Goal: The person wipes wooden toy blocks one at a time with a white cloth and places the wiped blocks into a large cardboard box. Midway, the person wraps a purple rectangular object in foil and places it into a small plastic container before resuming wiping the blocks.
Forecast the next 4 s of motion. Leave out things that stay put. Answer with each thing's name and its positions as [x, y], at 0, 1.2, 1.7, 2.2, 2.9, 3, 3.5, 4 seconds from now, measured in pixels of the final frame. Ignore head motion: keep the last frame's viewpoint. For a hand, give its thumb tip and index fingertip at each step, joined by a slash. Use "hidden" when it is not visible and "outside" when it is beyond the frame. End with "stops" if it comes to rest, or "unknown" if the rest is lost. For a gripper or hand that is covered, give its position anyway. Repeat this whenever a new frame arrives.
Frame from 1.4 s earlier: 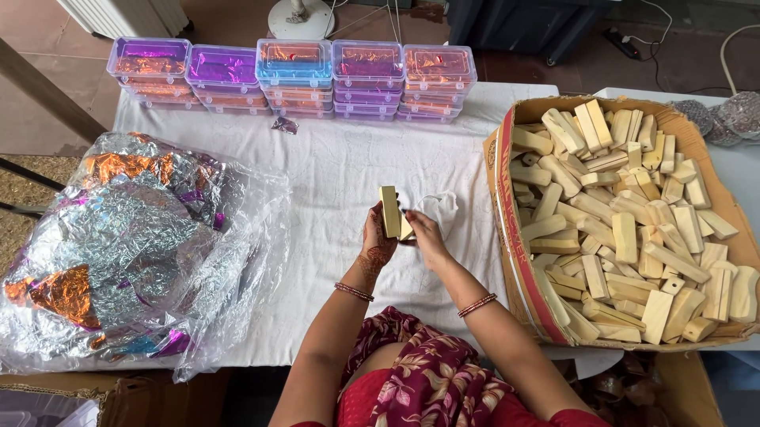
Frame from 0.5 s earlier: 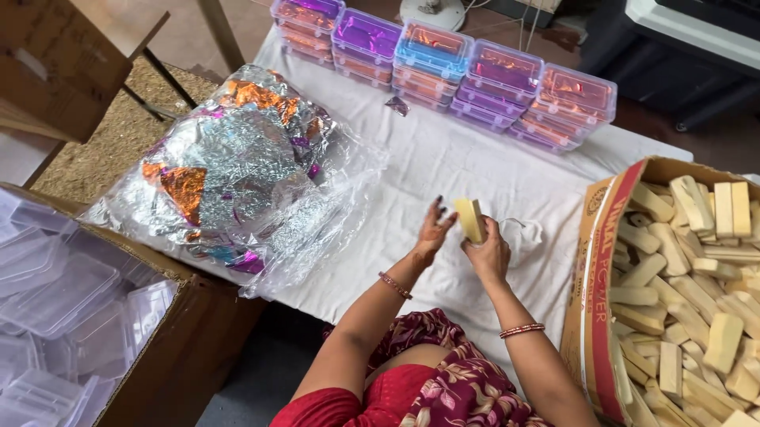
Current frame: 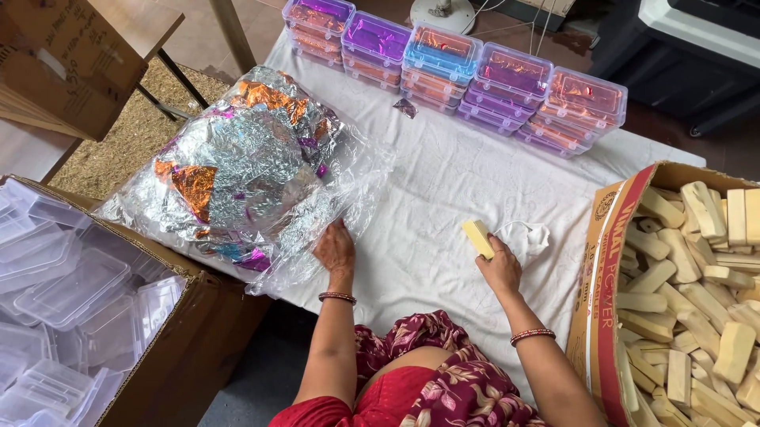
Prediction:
pair of wooden blocks: [477, 237] [475, 253] [477, 253] [476, 249] hidden hidden hidden hidden
left hand: [342, 222]/[341, 235] [459, 257]/[470, 235] [463, 262]/[472, 243] [471, 256]/[469, 237] [461, 236]/[463, 236] [459, 237]/[463, 236] [448, 201]/[436, 197] [469, 179]/[464, 181]
right hand: [481, 256]/[492, 234] [483, 268]/[480, 243] [466, 285]/[484, 262] [490, 258]/[493, 256] [479, 251]/[474, 252] [481, 249]/[474, 243] [478, 249]/[476, 237] [478, 248]/[475, 233]

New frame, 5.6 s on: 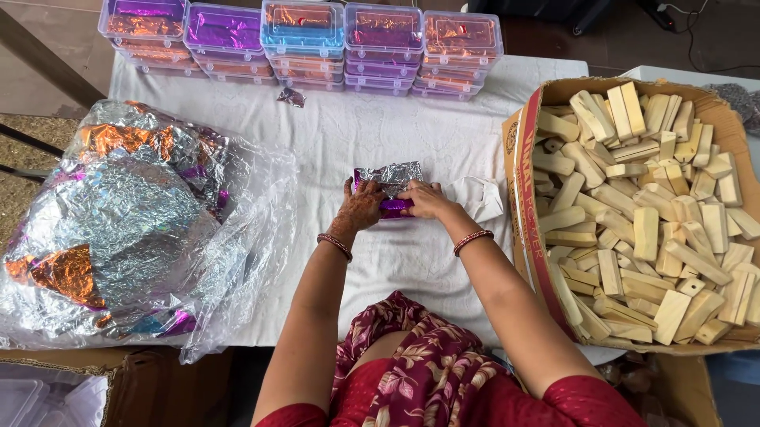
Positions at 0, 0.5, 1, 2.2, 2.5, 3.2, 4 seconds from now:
purple and silver foil wrapper: [388, 191] [394, 195] [391, 197] [393, 213] [394, 216] [402, 225] [405, 222]
left hand: [386, 210]/[385, 196] [376, 201]/[380, 186] [390, 208]/[391, 203] [378, 207]/[377, 191] [377, 212]/[373, 210] [395, 216]/[396, 217] [42, 292]/outside
right hand: [400, 217]/[397, 197] [405, 225]/[401, 203] [403, 187]/[417, 159] [405, 225]/[404, 212] [413, 222]/[410, 213] [413, 227]/[406, 221] [423, 236]/[422, 218]

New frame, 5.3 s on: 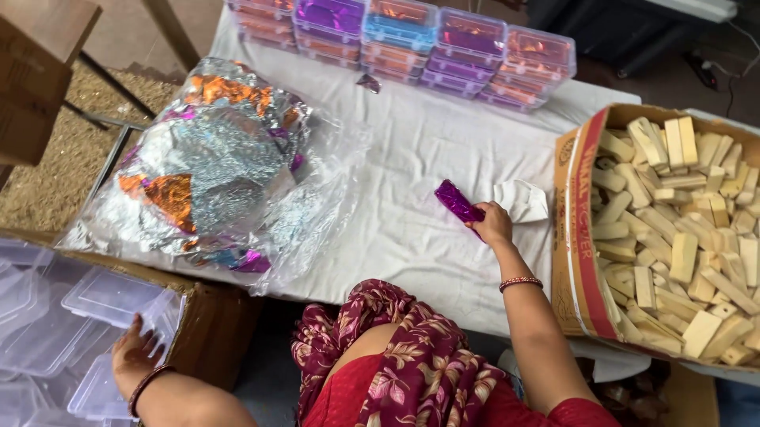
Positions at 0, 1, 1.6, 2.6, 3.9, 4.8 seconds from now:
purple and silver foil wrapper: [458, 204] [492, 195] [480, 189] [449, 212] [448, 186] [448, 184]
clear plastic container: [104, 389] [444, 193] [447, 192] [450, 176] stops
left hand: [137, 314]/[142, 319] [432, 205]/[412, 163] [417, 223]/[428, 173] [421, 151]/[394, 144] [428, 189]/[432, 179] [428, 190]/[421, 149]
right hand: [465, 223]/[474, 207] [497, 206]/[497, 201] [484, 198]/[482, 195] [457, 224]/[456, 214] [464, 190]/[465, 173] [470, 184]/[469, 180]

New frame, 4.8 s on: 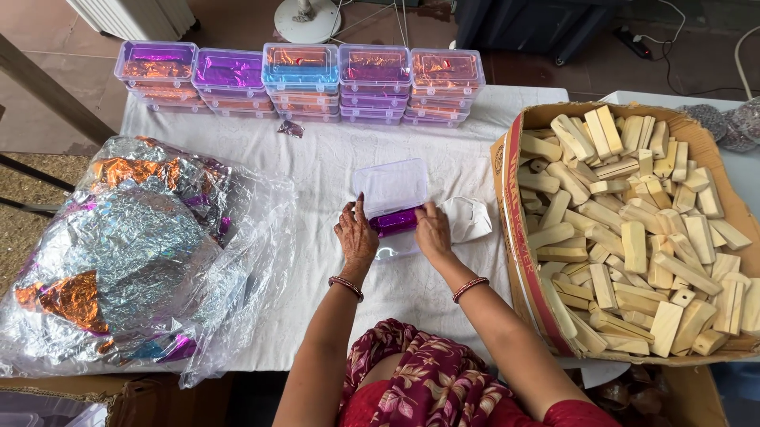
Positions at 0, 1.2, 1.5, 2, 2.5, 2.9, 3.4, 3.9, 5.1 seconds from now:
purple and silver foil wrapper: [395, 222] [427, 149] stops
clear plastic container: [394, 213] [427, 154] stops
white wiping cloth: [468, 219] [468, 219] [468, 219] [468, 219] [468, 219] [468, 219] [465, 212] [413, 216] [406, 231]
wooden block: hidden hidden hidden hidden hidden [433, 208] [380, 247] [404, 253] [389, 241]
wooden block: hidden hidden hidden hidden hidden [544, 284] [426, 330] stops
left hand: [376, 233]/[358, 194] [394, 268]/[376, 227] [391, 265]/[381, 233] [388, 257]/[378, 230] [382, 263]/[374, 236] [404, 217]/[420, 214] [369, 223]/[374, 221] [391, 217]/[406, 219] [384, 233]/[402, 231]
right hand: [417, 218]/[416, 214] [428, 172]/[427, 172] [416, 183]/[431, 169] [610, 214]/[637, 207] [596, 232]/[609, 205] [424, 223]/[441, 200] [454, 226]/[455, 218] [410, 206]/[402, 205] [380, 239]/[384, 216]

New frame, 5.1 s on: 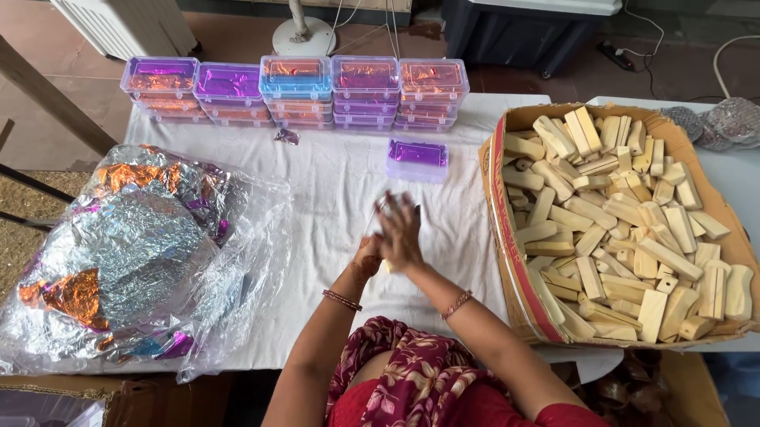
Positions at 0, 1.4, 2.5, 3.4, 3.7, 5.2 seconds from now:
white wiping cloth: [392, 213] [390, 217] [391, 229] [373, 228] [410, 187] [403, 221]
wooden block: [382, 237] [382, 239] hidden [409, 201] hidden [398, 206]
wooden block: [391, 264] [391, 264] [363, 223] [366, 237] [390, 224] hidden
left hand: [377, 230]/[395, 229] [386, 220]/[396, 222] [369, 222]/[360, 217] [371, 211]/[383, 200] [393, 210]/[397, 214] [380, 214]/[386, 204]
right hand: [369, 226]/[372, 203] [394, 208]/[393, 197] [376, 242]/[389, 217] [368, 232]/[365, 212] [410, 186]/[402, 188] [394, 213]/[410, 197]

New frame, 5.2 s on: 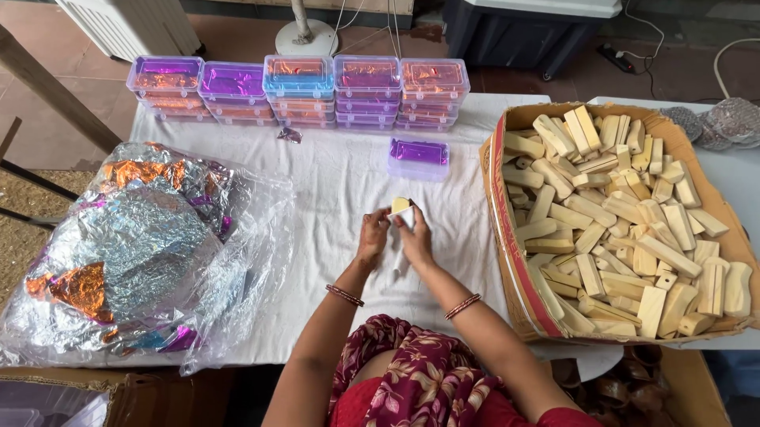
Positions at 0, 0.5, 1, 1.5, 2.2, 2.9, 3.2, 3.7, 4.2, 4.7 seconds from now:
white wiping cloth: [405, 222] [394, 224] [413, 203] [409, 215] [391, 224] [405, 234] [394, 238] [402, 239] [406, 247] [411, 238]
wooden block: [400, 206] [384, 234] [396, 235] [398, 239] [396, 208] [398, 228] [402, 214] [392, 240] [373, 234] [396, 247]
wooden block: hidden hidden [403, 268] [403, 268] [403, 268] [403, 268] [403, 268] [403, 268] [397, 229] hidden
left hand: [382, 215]/[388, 205] [378, 220]/[387, 216] [398, 218]/[403, 211] [387, 216]/[398, 208] [384, 214]/[395, 204] [388, 219]/[402, 210] [385, 221]/[396, 209] [385, 222]/[398, 218] [360, 224]/[370, 217] [391, 226]/[402, 224]
right hand: [396, 213]/[411, 198] [384, 232]/[380, 215] [397, 220]/[396, 208] [398, 214]/[400, 198] [376, 249]/[372, 243] [402, 217]/[403, 193] [378, 248]/[379, 221] [390, 222]/[395, 201] [397, 252]/[407, 231] [402, 206]/[410, 181]

